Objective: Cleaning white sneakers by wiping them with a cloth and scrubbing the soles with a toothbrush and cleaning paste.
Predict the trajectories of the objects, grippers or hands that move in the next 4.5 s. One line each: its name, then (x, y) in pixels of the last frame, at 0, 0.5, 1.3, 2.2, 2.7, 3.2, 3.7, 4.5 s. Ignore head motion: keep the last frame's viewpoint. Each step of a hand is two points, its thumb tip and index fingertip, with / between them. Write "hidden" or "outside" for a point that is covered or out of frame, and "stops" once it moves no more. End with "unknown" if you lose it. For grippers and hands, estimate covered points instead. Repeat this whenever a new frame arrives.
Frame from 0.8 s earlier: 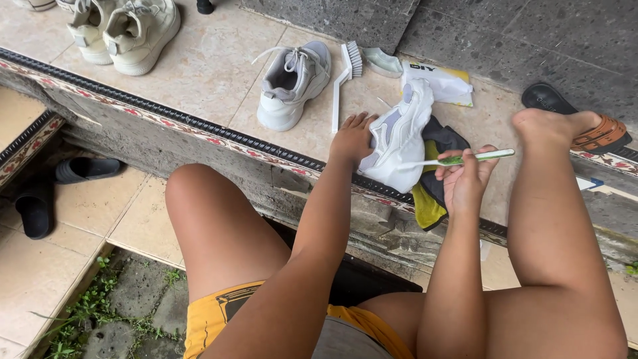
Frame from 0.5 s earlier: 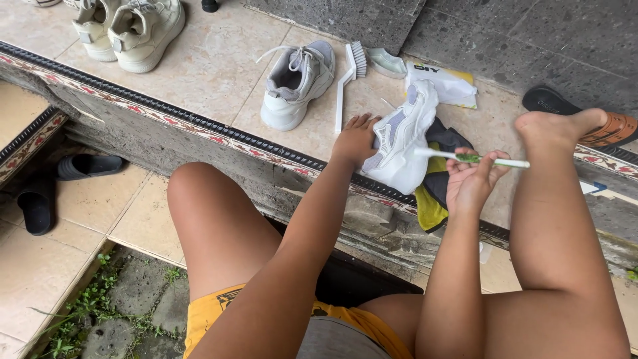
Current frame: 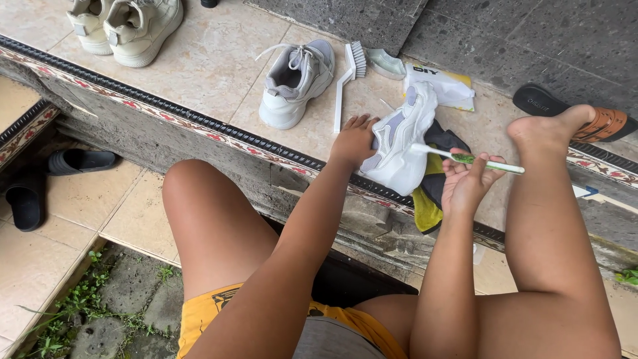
green and white toothbrush: (468, 160) (464, 160) (474, 161) (473, 161) (464, 164) (457, 168) stops
right hand: (485, 157)/(490, 156) (483, 155)/(485, 157) (490, 156)/(500, 156) (490, 156)/(496, 162) (483, 157)/(484, 161) (474, 162)/(472, 164) stops

